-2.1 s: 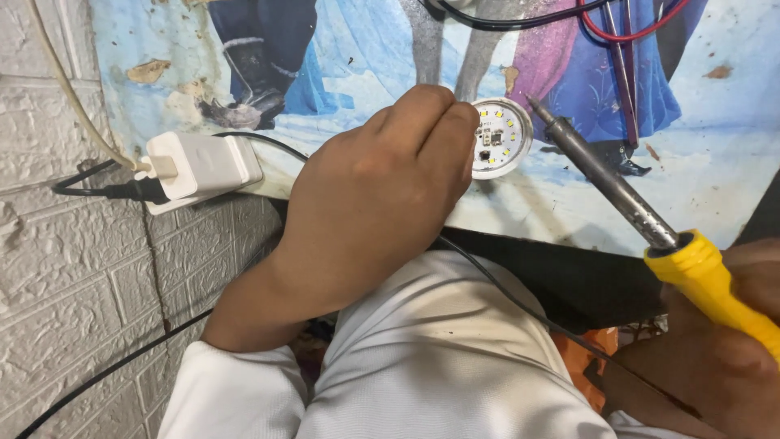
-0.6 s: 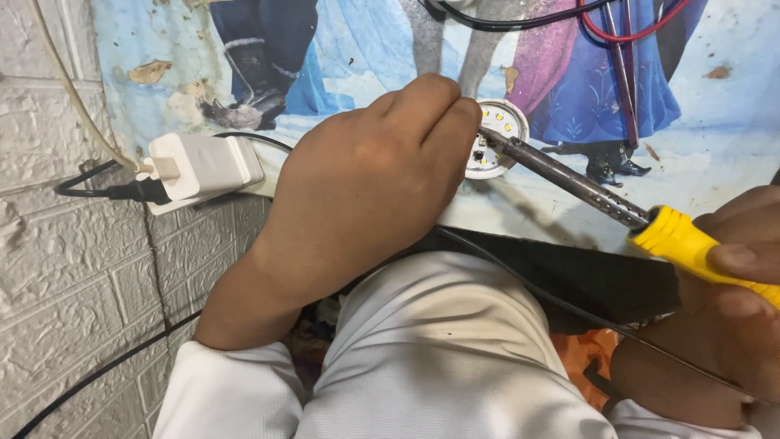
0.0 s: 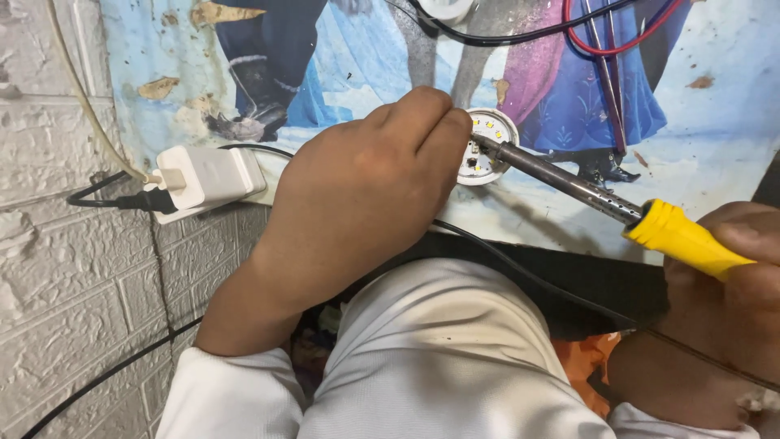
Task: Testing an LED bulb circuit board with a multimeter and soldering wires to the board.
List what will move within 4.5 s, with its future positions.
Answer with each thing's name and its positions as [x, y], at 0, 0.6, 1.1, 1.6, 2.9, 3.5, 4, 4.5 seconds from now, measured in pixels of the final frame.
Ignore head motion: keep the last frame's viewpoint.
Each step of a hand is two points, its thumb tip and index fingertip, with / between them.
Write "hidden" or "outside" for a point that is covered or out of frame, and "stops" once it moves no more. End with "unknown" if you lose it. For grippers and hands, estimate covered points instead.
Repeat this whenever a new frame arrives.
soldering iron with yellow handle: [647, 221] [645, 214] [650, 212] [648, 213] [652, 212] [650, 210] [653, 207] [651, 199]
left hand: [433, 130]/[435, 146] [439, 129]/[432, 145] [450, 130]/[443, 135] [449, 134]/[448, 128] [448, 129]/[444, 135] stops
right hand: [682, 251]/[670, 268] [729, 238]/[726, 228] [746, 237]/[728, 229] [759, 240]/[729, 233] [767, 239]/[740, 226] [757, 234]/[734, 226] [760, 234]/[735, 222] [759, 223]/[757, 205]

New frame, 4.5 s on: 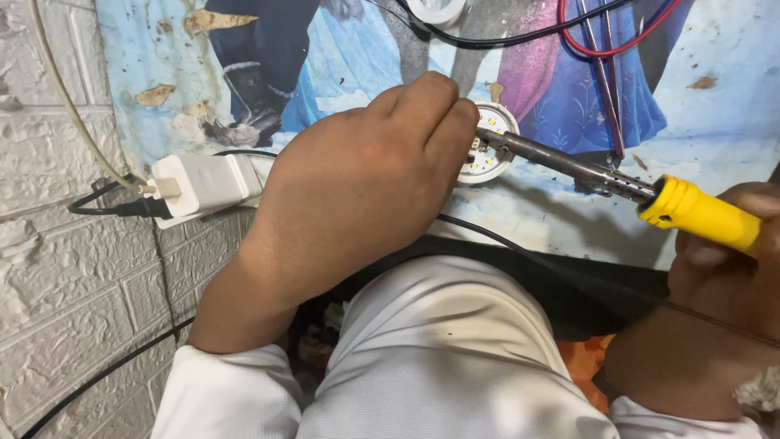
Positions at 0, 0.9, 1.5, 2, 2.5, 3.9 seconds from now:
soldering iron with yellow handle: [658, 199] [655, 195] [665, 207] [673, 194] stops
left hand: [438, 130]/[438, 143] [434, 129]/[441, 134] [434, 128]/[438, 135] [430, 132]/[437, 139] [428, 128]/[437, 140] [437, 122]/[443, 117]
right hand: [771, 224]/[769, 205] [767, 213]/[757, 204] outside/[748, 212] [754, 212]/[746, 211] outside outside

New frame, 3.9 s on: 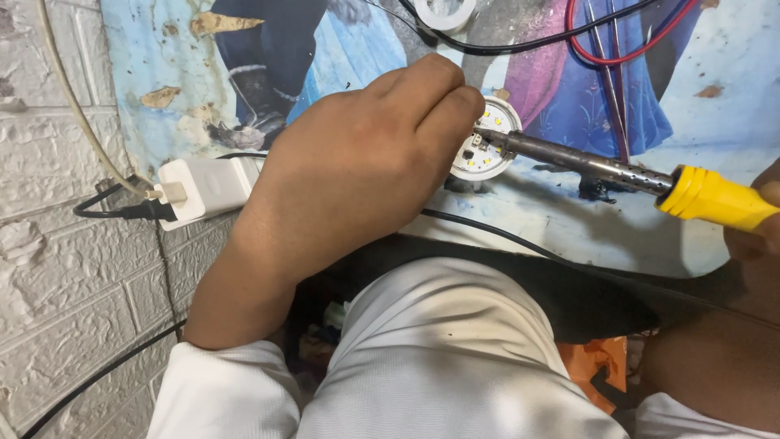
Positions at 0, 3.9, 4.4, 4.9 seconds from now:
soldering iron with yellow handle: [675, 190] hidden hidden [727, 205]
LED bulb with exposed round circuit board: [481, 139] [485, 131] [486, 126] [486, 112]
left hand: [443, 122]/[450, 116] [455, 110]/[456, 107] [460, 114]/[462, 100] [510, 174]/[478, 76]

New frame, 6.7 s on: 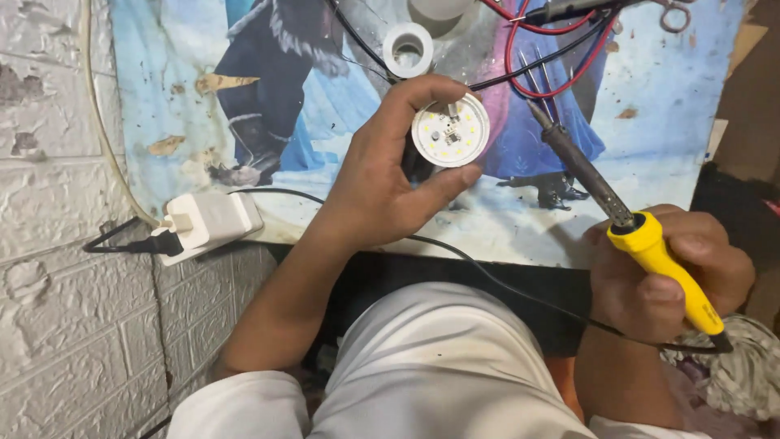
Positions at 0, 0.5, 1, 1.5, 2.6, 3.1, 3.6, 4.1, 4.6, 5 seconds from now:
soldering iron with yellow handle: [631, 229] [614, 249] [587, 243] [583, 239] [579, 238] [580, 235] [588, 236] [582, 234] [576, 249] [580, 248]
LED bulb with exposed round circuit board: [450, 127] [448, 136] [449, 141] stops
left hand: [474, 168]/[458, 95] [472, 179]/[457, 104] [476, 182]/[459, 116] [478, 185]/[460, 119] [473, 184]/[458, 116] stops
right hand: [665, 282]/[690, 246] [625, 270]/[633, 312] [624, 296]/[615, 260] [623, 298]/[608, 254] [610, 296]/[604, 253] [615, 292]/[606, 249] [623, 293]/[611, 249] [621, 294]/[606, 249] [590, 308]/[589, 280] [606, 301]/[602, 265]

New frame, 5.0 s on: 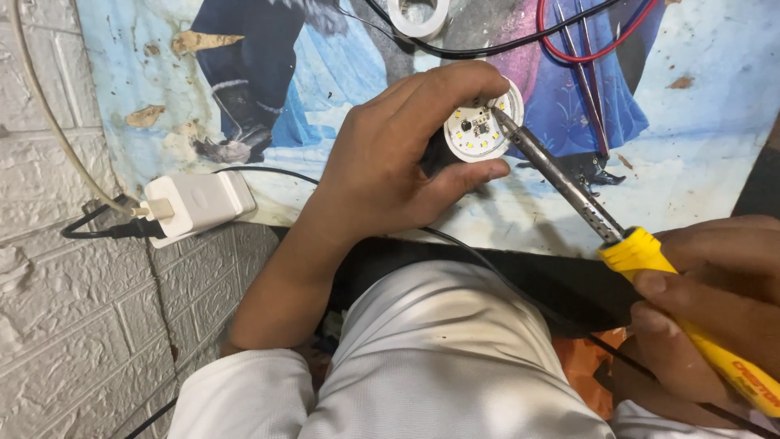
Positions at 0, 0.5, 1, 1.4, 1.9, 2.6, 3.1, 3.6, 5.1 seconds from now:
soldering iron with yellow handle: [625, 245] [626, 243] [625, 239] [624, 239] [517, 244] [638, 223] [623, 219] [624, 228] [622, 238]
LED bulb with exposed round circuit board: [483, 121] [483, 122] [481, 120] [481, 120] [334, 166] [471, 112] [481, 114] stops
left hand: [510, 165]/[500, 90] [509, 166]/[500, 92] [507, 164]/[499, 91] [508, 164]/[500, 91] [371, 200]/[333, 133] [498, 155]/[486, 83] [507, 155]/[502, 87] [505, 159]/[502, 89] [508, 162]/[503, 94]
right hand: [651, 307]/[651, 268] [658, 316]/[660, 259] [659, 309]/[657, 265] [657, 312]/[662, 262] [570, 290]/[541, 262] [675, 266]/[674, 247] [656, 262]/[654, 241] [649, 284]/[639, 252] [638, 287]/[664, 288]

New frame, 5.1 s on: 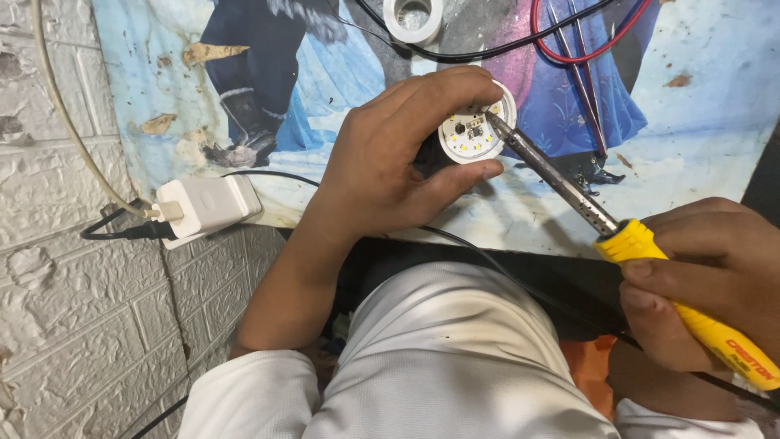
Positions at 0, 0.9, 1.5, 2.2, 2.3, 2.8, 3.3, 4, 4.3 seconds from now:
soldering iron with yellow handle: [620, 237] [617, 237] [599, 239] [597, 240] [597, 240] stops
right hand: [636, 285]/[664, 287] [636, 287]/[657, 285] [596, 275]/[621, 280] [597, 279]/[595, 278] [597, 277]/[595, 279] [598, 276]/[597, 277] [599, 278]/[599, 278] [605, 272]/[606, 278] [594, 273]/[607, 271]

